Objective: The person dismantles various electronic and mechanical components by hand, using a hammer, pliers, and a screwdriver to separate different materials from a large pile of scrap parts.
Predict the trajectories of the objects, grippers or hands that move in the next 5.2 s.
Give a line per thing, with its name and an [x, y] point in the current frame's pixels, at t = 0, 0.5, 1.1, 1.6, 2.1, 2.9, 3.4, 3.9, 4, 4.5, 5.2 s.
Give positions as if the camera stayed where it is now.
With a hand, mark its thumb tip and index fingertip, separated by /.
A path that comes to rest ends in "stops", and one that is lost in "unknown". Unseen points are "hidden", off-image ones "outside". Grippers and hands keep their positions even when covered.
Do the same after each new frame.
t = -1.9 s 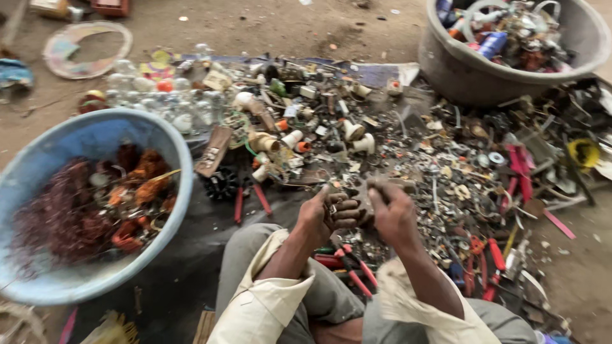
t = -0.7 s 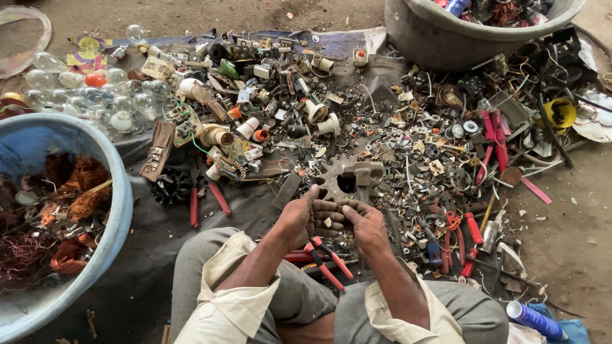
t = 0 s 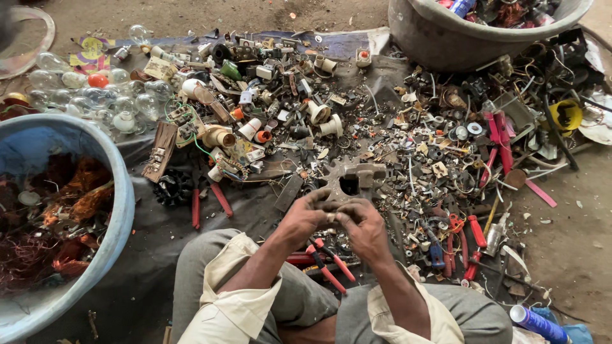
metal hammer: [365, 189] [365, 189] [365, 198] [354, 202] [349, 195] [361, 201] [360, 196] stops
small pale component with metal contacts: [332, 217] [335, 201] [325, 181] [324, 181] [319, 181] [325, 182] [351, 208] [347, 215] [335, 215] [65, 230] hidden
left hand: [330, 214]/[331, 192] [331, 201]/[336, 203] [324, 181]/[322, 191] [323, 182]/[321, 190] [319, 179]/[321, 185] [325, 181]/[323, 184] [345, 215]/[345, 210] [341, 215]/[342, 212] [333, 213]/[334, 211] [82, 234]/[75, 230] [80, 226]/[79, 235]
right hand: [340, 216]/[339, 214] [341, 216]/[338, 203] [362, 201]/[360, 206] [353, 221]/[364, 196] [350, 214]/[360, 191] [358, 216]/[359, 207] [358, 208]/[351, 205] [356, 212]/[347, 210] [359, 213]/[351, 208] [355, 210]/[350, 206] [346, 228]/[368, 200]

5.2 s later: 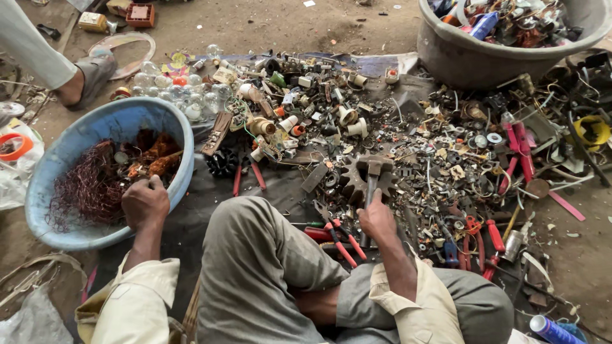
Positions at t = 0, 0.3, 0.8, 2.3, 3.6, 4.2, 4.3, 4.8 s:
metal hammer: [372, 186] [372, 182] [374, 180] [376, 152] [370, 151] stops
small dark switch part with brass contact: hidden hidden [312, 106] [339, 167] [351, 177] [357, 184] [356, 184] [346, 182]
left hand: [153, 177]/[151, 185] [196, 160]/[195, 155] [324, 113]/[318, 111] [336, 169]/[337, 164] [349, 178]/[348, 180] [354, 185]/[347, 185] [352, 185]/[346, 188] [345, 187]/[338, 189]
right hand: [360, 211]/[382, 190] [360, 208]/[384, 188] [370, 208]/[387, 190] [377, 183]/[394, 163] [381, 179]/[383, 179] [369, 182]/[365, 185] [368, 180]/[364, 185] [375, 175]/[369, 175]

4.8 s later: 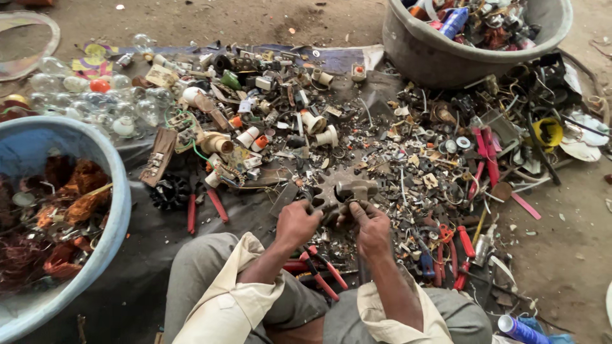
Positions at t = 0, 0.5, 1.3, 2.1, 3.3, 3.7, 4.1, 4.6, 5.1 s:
small dark switch part with brass contact: [321, 207] [335, 206] [295, 193] [340, 205] [335, 208] [328, 200] [321, 195] [308, 196] [337, 205]
left hand: [320, 214]/[312, 215] [329, 207]/[332, 205] [286, 171]/[288, 177] [333, 208]/[337, 206] [333, 207]/[335, 212] [329, 198]/[325, 205] [324, 193]/[322, 203] [293, 169]/[316, 180] [335, 202]/[339, 202]
right hand: [354, 203]/[348, 202] [340, 211]/[339, 204] [390, 199]/[386, 196] [343, 209]/[344, 199] [339, 212]/[335, 209] [359, 201]/[356, 195] [387, 166]/[386, 161] [393, 165]/[391, 161] [377, 202]/[374, 196]

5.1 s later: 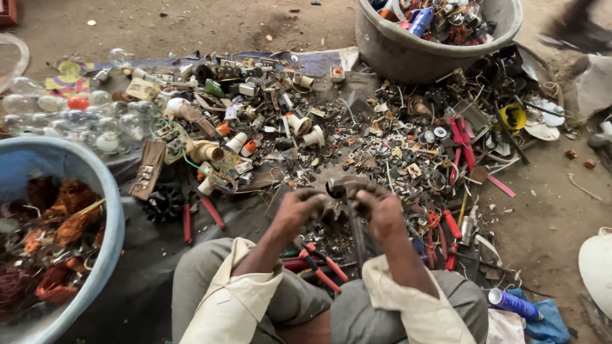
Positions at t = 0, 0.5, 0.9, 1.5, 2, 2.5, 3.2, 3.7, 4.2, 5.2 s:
small dark switch part with brass contact: [323, 199] [331, 196] [323, 186] [305, 178] [335, 210] [316, 230] [311, 241] [308, 238] [309, 236] [304, 235]
left hand: [321, 196]/[325, 195] [331, 195]/[334, 195] [323, 186]/[326, 190] [306, 170]/[316, 179] [326, 209]/[329, 210] [304, 230]/[310, 234] [306, 241]/[308, 239] [299, 234]/[305, 239] [302, 234]/[308, 236] [300, 231]/[301, 239]
right hand: [361, 193]/[358, 187] [362, 188]/[363, 181] [371, 163]/[372, 158] [373, 158]/[374, 152] [344, 208]/[338, 204] [330, 235]/[327, 223] [322, 235]/[317, 239] [320, 233]/[315, 242] [316, 241]/[311, 234] [311, 239]/[311, 233]

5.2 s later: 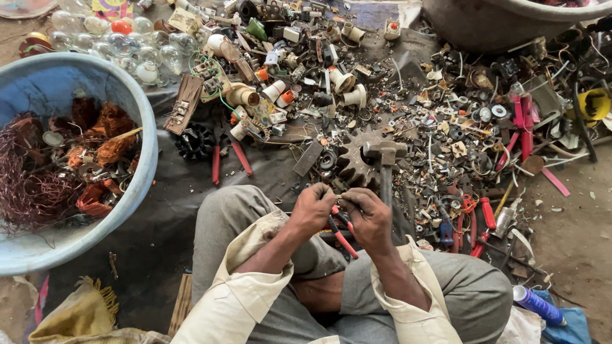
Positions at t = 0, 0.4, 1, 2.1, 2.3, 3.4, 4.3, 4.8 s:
red and black long-nose pliers: [338, 220] [338, 220] [338, 220] [338, 220] [338, 220] [338, 220] [330, 222] [338, 207]
small dark switch part with brass contact: [338, 197] [349, 194] [344, 190] [343, 194] [345, 194] [336, 189] [316, 166] [317, 161]
left hand: [333, 193]/[333, 201] [345, 197]/[347, 191] [337, 192]/[341, 191] [334, 192]/[339, 193] [338, 192]/[343, 195] [333, 191]/[335, 196] [318, 164]/[320, 157] [314, 162]/[312, 153]
right hand: [345, 202]/[347, 196] [358, 194]/[353, 189] [349, 195]/[348, 193] [353, 192]/[350, 193] [352, 190]/[350, 190] [342, 197]/[342, 191] [326, 231]/[329, 229] [332, 220]/[327, 211]

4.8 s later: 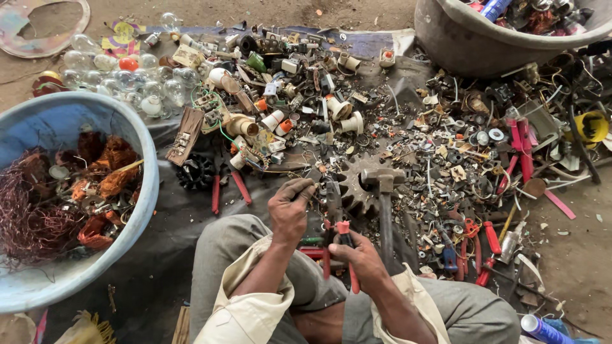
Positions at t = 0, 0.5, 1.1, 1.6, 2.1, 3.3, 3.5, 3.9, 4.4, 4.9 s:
left hand: [313, 188]/[311, 179] [315, 190]/[313, 181] [314, 188]/[312, 180] [313, 188]/[322, 188] [312, 187]/[313, 181] [316, 186]/[316, 187] [312, 183]/[319, 189] [309, 183]/[309, 194] [310, 184]/[315, 188] [315, 188]/[317, 193]
right hand: [332, 246]/[327, 236] [329, 248]/[323, 233] [329, 244]/[329, 250] [328, 243]/[327, 232] [333, 247]/[327, 244] [328, 246]/[328, 253] [329, 248]/[326, 248] [327, 248]/[329, 242] [333, 240]/[333, 229] [340, 241]/[341, 222]

